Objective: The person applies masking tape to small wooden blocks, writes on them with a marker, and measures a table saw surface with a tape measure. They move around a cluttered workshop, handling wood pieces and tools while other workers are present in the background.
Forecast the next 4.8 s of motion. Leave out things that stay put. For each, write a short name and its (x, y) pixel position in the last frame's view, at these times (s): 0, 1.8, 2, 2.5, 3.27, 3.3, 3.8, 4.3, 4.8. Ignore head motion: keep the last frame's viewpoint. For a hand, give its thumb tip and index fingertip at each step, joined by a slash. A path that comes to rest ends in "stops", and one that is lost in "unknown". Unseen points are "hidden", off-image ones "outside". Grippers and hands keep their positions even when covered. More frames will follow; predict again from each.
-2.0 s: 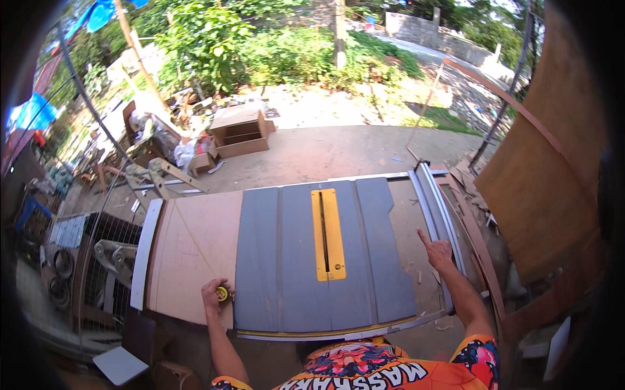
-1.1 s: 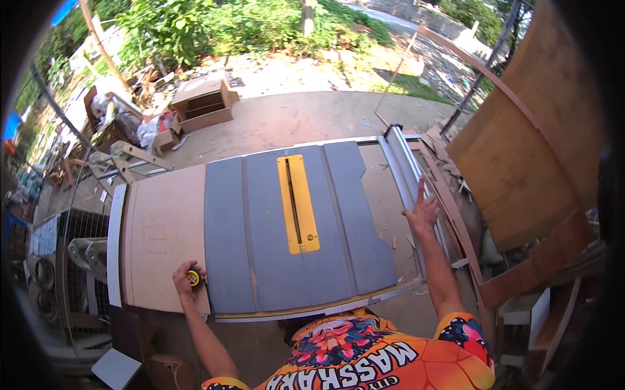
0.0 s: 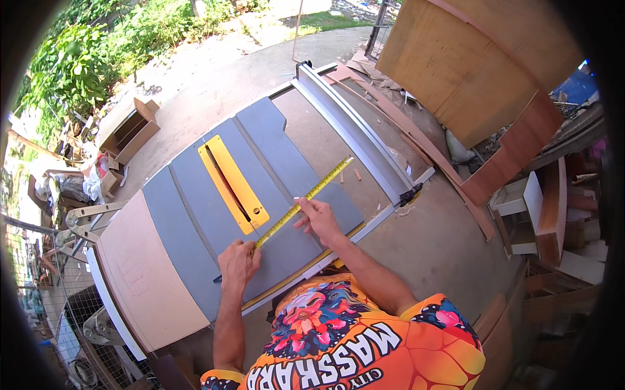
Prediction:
yellow tape measure: (251, 250) (181, 259) (183, 254) (188, 262) outside outside outside outside outside
left hand: (258, 251)/(252, 246) (188, 258)/(185, 255) (188, 255)/(184, 252) (195, 264)/(190, 261) outside outside outside outside outside
right hand: (300, 200)/(296, 206) (335, 271)/(336, 269) (334, 268)/(335, 268) (340, 267)/(342, 269) (326, 306)/(328, 293) (323, 313)/(325, 300) outside outside outside

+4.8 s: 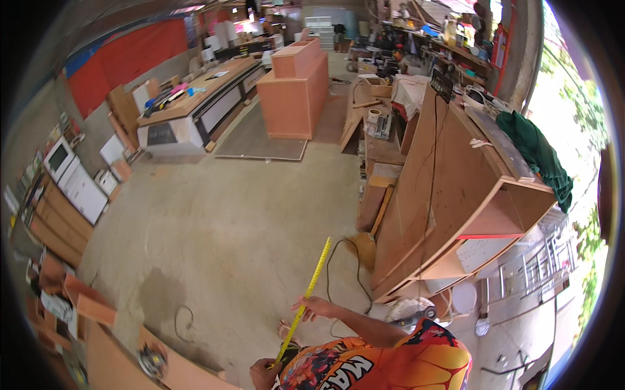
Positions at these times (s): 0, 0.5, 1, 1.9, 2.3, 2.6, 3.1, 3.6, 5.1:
yellow tape measure: (271, 368) (227, 231) (260, 174) (293, 124) (294, 128) (310, 118) (319, 116) (316, 117) (330, 138)
left hand: (278, 363)/(276, 362) (236, 234)/(233, 232) (248, 225)/(244, 229) (295, 124)/(293, 125) (299, 128)/(296, 128) (313, 118)/(311, 118) (319, 115)/(320, 118) (317, 117)/(319, 120) (328, 140)/(329, 141)
right hand: (299, 297)/(294, 309) (304, 256)/(309, 259) (297, 175)/(302, 176) (333, 168)/(334, 173) (340, 149)/(341, 155) (339, 147)/(338, 152) (318, 137)/(319, 138) (323, 132)/(322, 133) (292, 156)/(292, 161)

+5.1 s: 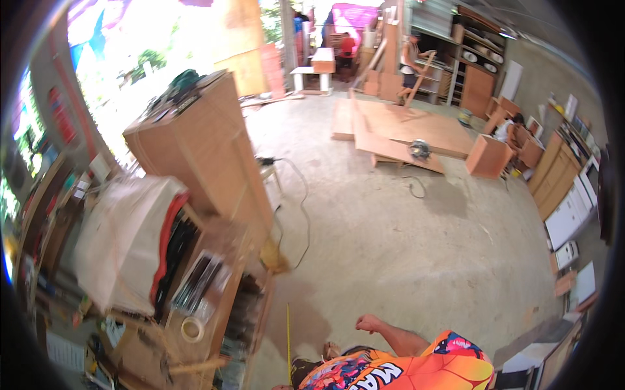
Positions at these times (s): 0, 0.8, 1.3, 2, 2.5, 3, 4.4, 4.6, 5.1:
yellow tape measure: (289, 386) (314, 206) (303, 146) (276, 105) (246, 103) (208, 104) (179, 113) stops
left hand: (294, 379)/(291, 382) (319, 204)/(315, 206) (307, 144)/(304, 147) (279, 103)/(277, 105) (248, 101)/(246, 102) (210, 104)/(209, 104) (181, 113)/(180, 113) stops
right hand: (356, 329)/(356, 326) (394, 245)/(395, 247) (351, 144)/(351, 147) (286, 97)/(285, 102) (249, 96)/(251, 98) (224, 90)/(224, 93) (219, 98)/(220, 101) stops

